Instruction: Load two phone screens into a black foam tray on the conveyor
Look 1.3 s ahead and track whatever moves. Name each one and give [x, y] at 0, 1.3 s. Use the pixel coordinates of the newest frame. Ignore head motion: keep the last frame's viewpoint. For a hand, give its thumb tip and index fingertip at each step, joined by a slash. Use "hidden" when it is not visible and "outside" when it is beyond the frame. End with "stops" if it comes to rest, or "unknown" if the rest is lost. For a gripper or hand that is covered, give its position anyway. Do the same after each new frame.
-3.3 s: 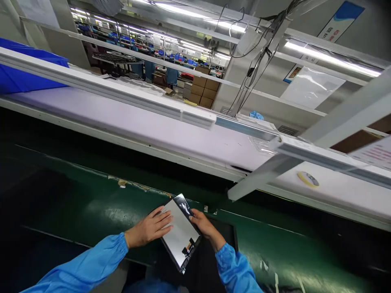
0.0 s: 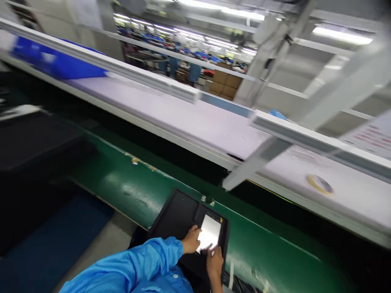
left hand: [197, 243]/[200, 231] outside
right hand: [208, 245]/[208, 245] [102, 162]/[105, 161]

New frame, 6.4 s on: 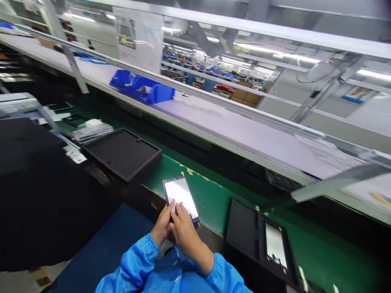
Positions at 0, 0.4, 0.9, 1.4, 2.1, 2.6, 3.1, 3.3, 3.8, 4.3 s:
phone screen with silver back: [181, 199] [214, 227] [241, 231] [240, 231] [241, 231] [242, 229] [244, 225] [243, 230] stops
left hand: [175, 201]/[177, 199] [221, 228]/[219, 225] [249, 226]/[246, 226] [242, 227]/[238, 220] [241, 238]/[240, 232] [245, 240]/[243, 234] [247, 240]/[245, 231] [233, 239]/[232, 231] [236, 239]/[234, 227] [252, 239]/[241, 222]
right hand: [175, 220]/[174, 206] [228, 233]/[230, 221] [280, 287]/[273, 277] [275, 285]/[267, 275] [268, 279]/[262, 269] [252, 243]/[252, 237] [253, 240]/[250, 234] [276, 255]/[274, 250] [293, 274]/[296, 269] [266, 248]/[281, 248]

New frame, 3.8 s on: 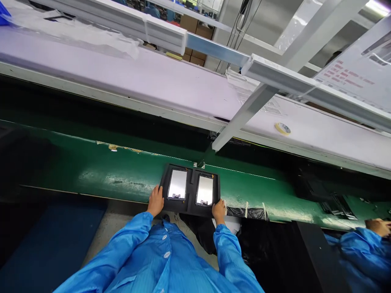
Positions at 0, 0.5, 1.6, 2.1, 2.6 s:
left hand: [162, 198]/[163, 187] [184, 191]/[174, 180] unknown
right hand: [216, 205]/[220, 200] [197, 193]/[211, 189] [188, 255]/[193, 241] outside outside

